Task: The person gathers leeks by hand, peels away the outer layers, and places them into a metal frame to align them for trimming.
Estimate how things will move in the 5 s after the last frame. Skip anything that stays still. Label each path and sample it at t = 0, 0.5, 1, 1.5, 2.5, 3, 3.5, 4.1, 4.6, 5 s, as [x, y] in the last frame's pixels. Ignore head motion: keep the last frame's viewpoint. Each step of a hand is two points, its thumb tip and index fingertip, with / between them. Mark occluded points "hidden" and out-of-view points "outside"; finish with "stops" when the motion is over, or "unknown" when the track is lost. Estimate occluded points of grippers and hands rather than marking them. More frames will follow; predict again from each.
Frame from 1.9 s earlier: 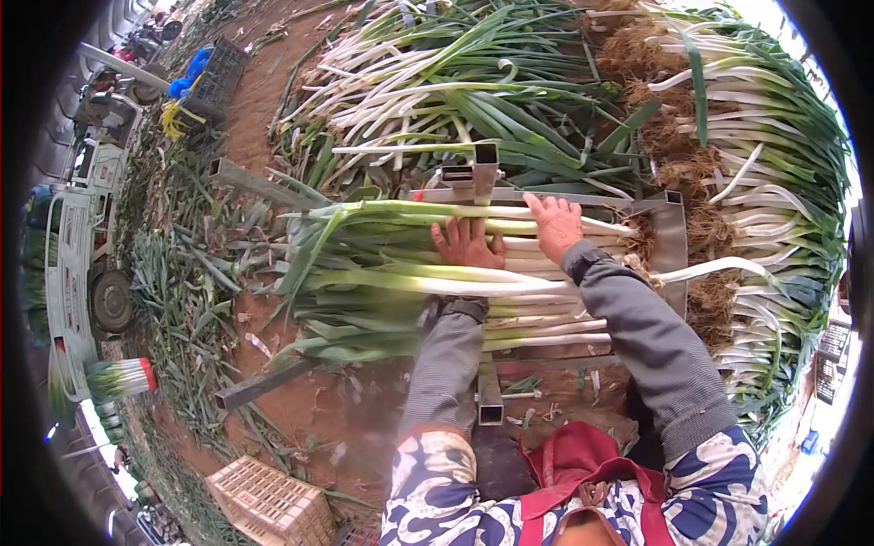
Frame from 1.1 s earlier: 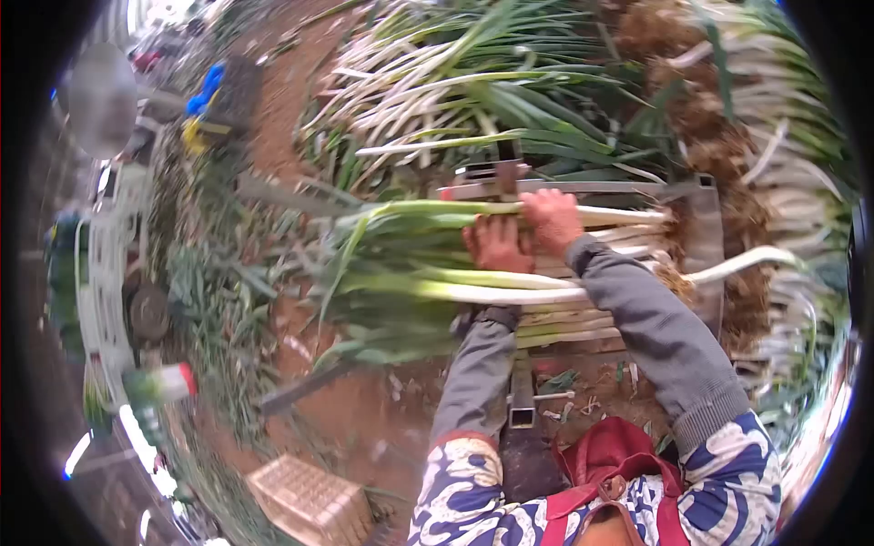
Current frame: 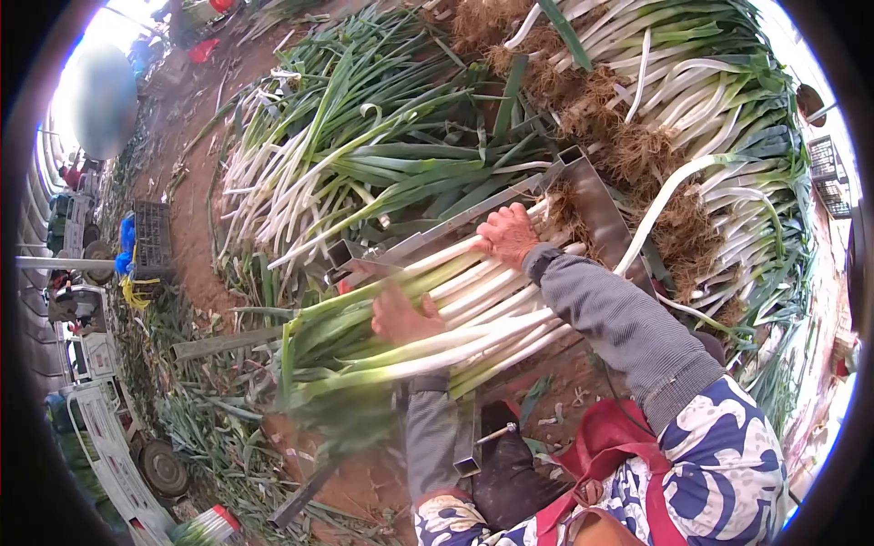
long leek with trailing leaf: [430, 259] [425, 264] [401, 274] [407, 273] [384, 268] [384, 268] [384, 268] hidden hidden hidden
pair of thick leeks: [437, 349] [433, 347] [415, 353] [410, 345] [415, 348] [406, 363] [404, 379] [346, 414] [426, 348] [453, 325]
curved white leek: [683, 173] [683, 173] [683, 173] [683, 173] [698, 113] [413, 368] [416, 384] [358, 413] [432, 353] [456, 333]
left hand: [427, 297]/[388, 282] [428, 297]/[390, 282] [425, 297]/[385, 286] [401, 296]/[369, 284] [422, 309]/[387, 289] [426, 307]/[389, 289] [385, 410]/[380, 359] [251, 456]/[246, 425] [344, 414]/[302, 415] [420, 364]/[389, 336]
right hand: [469, 249]/[483, 233] [475, 236]/[497, 229] [430, 264]/[433, 258] [414, 274]/[424, 272] [666, 131]/[650, 73] [491, 343]/[469, 328] [520, 339]/[500, 334] [570, 336]/[510, 332] [516, 305]/[486, 300] [543, 300]/[509, 276]

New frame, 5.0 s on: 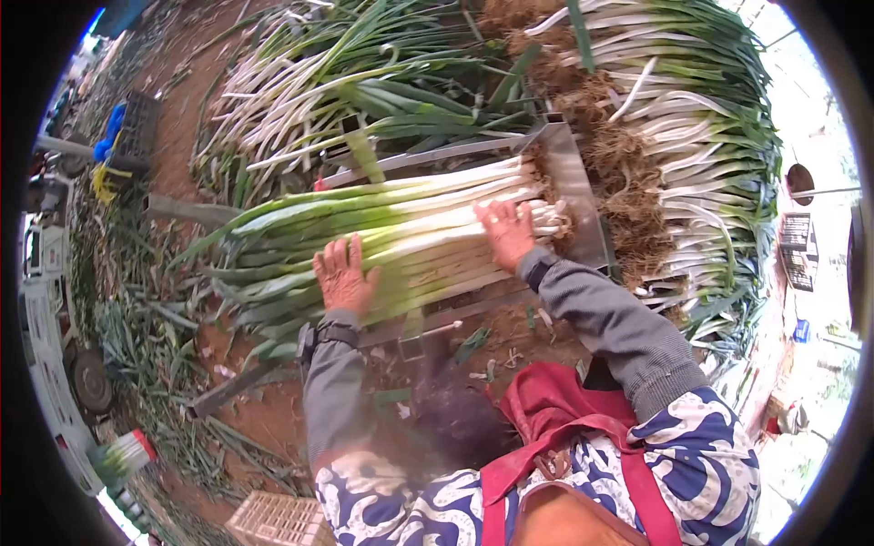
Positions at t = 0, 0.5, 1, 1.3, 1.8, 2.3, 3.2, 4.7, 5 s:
small handful of leeks: hidden hidden [729, 183] [702, 194] [760, 238] [769, 300] hidden hidden hidden
left hand: [376, 271]/[355, 235] [378, 272]/[364, 232] [410, 261]/[388, 221] [406, 265]/[383, 222] [387, 236]/[387, 214] [715, 313]/[701, 305] [567, 426]/[548, 370] [395, 259]/[372, 219] [398, 257]/[370, 220]
right hand: [502, 238]/[476, 208] [493, 240]/[488, 200] [667, 168]/[662, 157] [676, 188]/[685, 210] [739, 248]/[732, 240] [715, 271]/[702, 262] [711, 218]/[751, 121] [698, 185]/[716, 214] [701, 206]/[714, 228]

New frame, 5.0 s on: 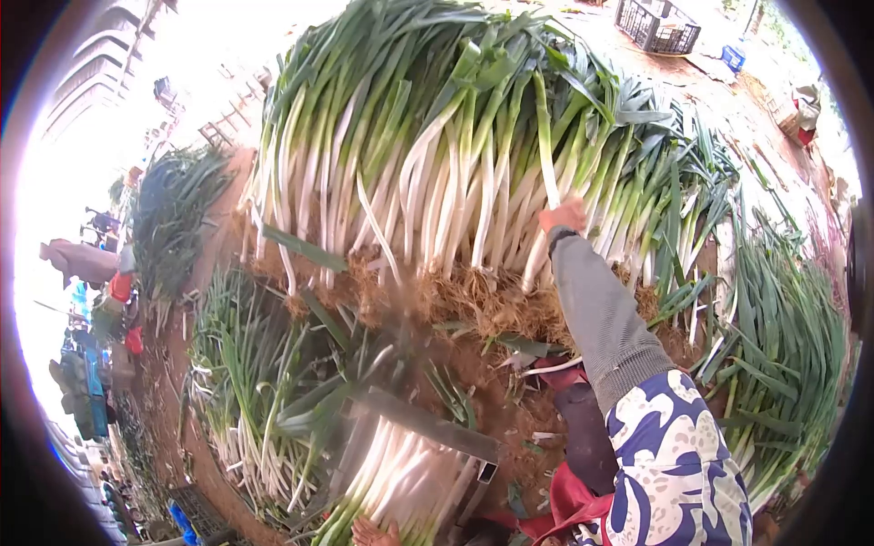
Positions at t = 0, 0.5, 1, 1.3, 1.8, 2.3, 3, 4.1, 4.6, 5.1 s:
bunch of three thick leeks: [552, 184] [653, 252] [697, 342] [701, 323] [696, 357] [631, 473] outside outside outside outside
left hand: [395, 522]/[361, 514] [349, 512]/[345, 507] [687, 421]/[648, 397] [646, 386]/[638, 389] [678, 474]/[654, 431] outside outside outside outside outside
right hand: [545, 215]/[581, 202] [644, 281]/[624, 282] [674, 366]/[652, 365] [703, 376]/[682, 369] [677, 384]/[651, 394] [602, 509]/[584, 507] [556, 422]/[536, 421] [573, 391]/[565, 387] [726, 343]/[737, 322] outside

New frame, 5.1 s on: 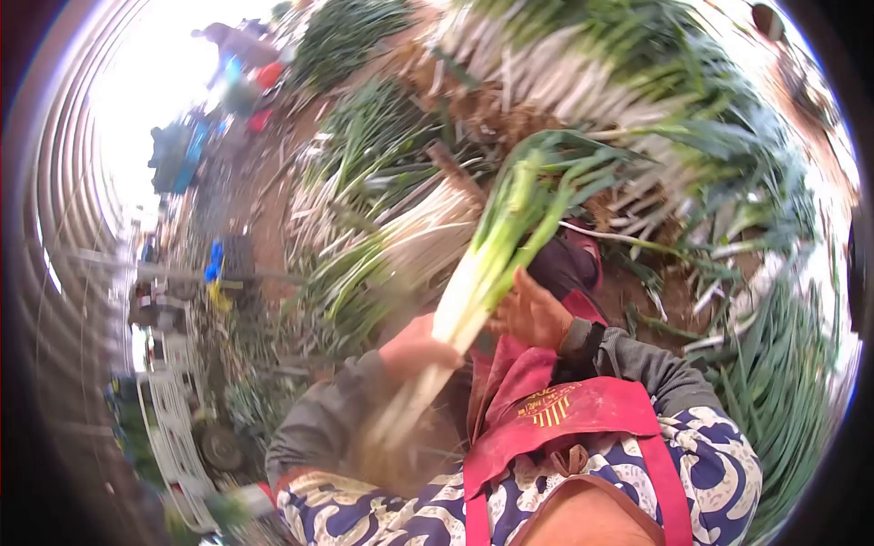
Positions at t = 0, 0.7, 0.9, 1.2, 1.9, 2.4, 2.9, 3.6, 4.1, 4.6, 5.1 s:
bunch of three thick leeks: [481, 280] [302, 235] [382, 265] [385, 272] [396, 265] [393, 272] [418, 269] [400, 272] [408, 268] [404, 271] [395, 255]
left hand: [461, 358]/[466, 330] [360, 219]/[347, 218] [413, 225]/[412, 220] [424, 226]/[426, 222] [363, 308]/[338, 294] [335, 314]/[330, 297] [384, 314]/[375, 297] [386, 310]/[374, 300] [391, 300]/[380, 288] [390, 297]/[380, 283] [368, 268]/[357, 254]
right hand: [519, 266]/[490, 280] [305, 256]/[279, 211] [389, 261]/[382, 246] [407, 256]/[392, 241] [424, 227]/[408, 216] [402, 257]/[398, 247] [455, 260]/[450, 250] [433, 251]/[422, 244] [444, 253]/[439, 246] [444, 250]/[440, 242] [425, 214]/[414, 202]

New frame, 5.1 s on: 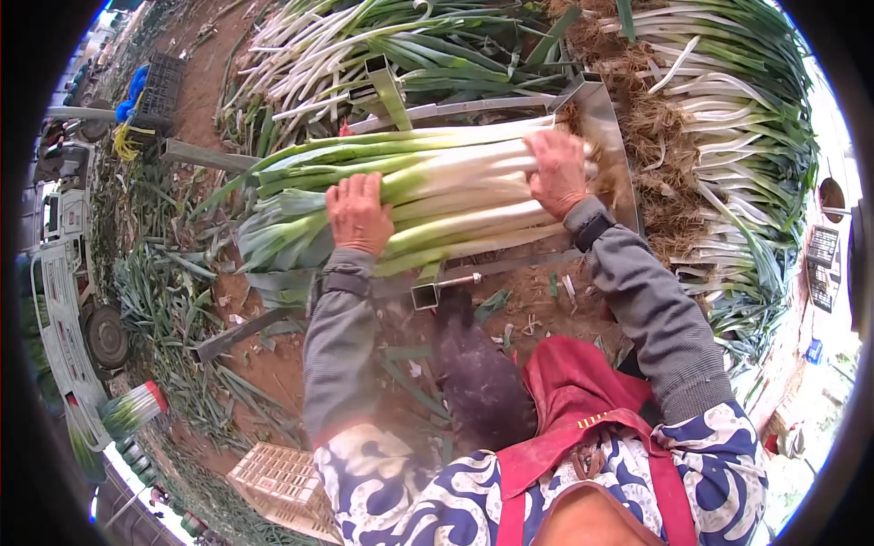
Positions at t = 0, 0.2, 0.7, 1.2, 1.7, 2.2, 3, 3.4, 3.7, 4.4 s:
bunch of three thick leeks: [423, 184] [430, 207] [446, 230] [436, 230] [428, 229] [428, 229] hidden hidden hidden hidden
bunch of leafy leeks: hidden hidden hidden hidden hidden hidden [730, 224] [742, 154] [746, 157] [762, 275]
left hand: [385, 204]/[377, 174] [396, 227]/[391, 197] [424, 253]/[412, 220] [433, 233]/[413, 218] [433, 230]/[411, 217] [427, 197]/[397, 159] [428, 190]/[404, 152] [418, 193]/[391, 162] [420, 194]/[397, 160] [762, 269]/[741, 243]
right hand: [534, 170]/[527, 142] [535, 198]/[526, 172] [543, 228]/[536, 202] [526, 225]/[528, 197] [462, 159]/[459, 146] [487, 168]/[475, 155] [724, 204]/[722, 216] [735, 142]/[743, 159] [734, 149]/[734, 150] [772, 261]/[758, 254]

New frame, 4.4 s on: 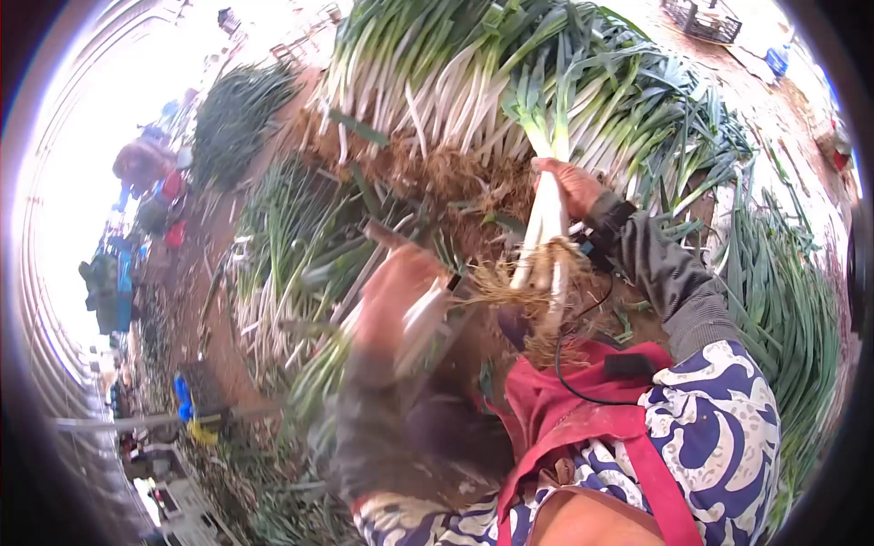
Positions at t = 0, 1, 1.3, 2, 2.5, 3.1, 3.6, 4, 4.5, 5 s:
bunch of leafy leeks: [552, 171] [530, 247] [532, 264] [465, 296] [295, 373] [353, 363] [344, 367] [332, 348] [364, 332] [340, 345]
left hand: [397, 263]/[411, 249] [535, 344]/[531, 329] [531, 382]/[518, 345] [512, 425]/[475, 373] [358, 431]/[321, 421] [354, 390]/[324, 376] [337, 392]/[324, 385] [307, 363]/[291, 359] [332, 343]/[318, 343] [338, 368]/[327, 361]
right hand: [536, 157]/[533, 165] [508, 237]/[504, 242] [525, 244]/[509, 255] [451, 258]/[411, 228] [323, 363]/[295, 357] [377, 355]/[351, 343] [377, 319]/[372, 315] [349, 296]/[342, 293] [374, 289]/[373, 284] [365, 312]/[360, 303]

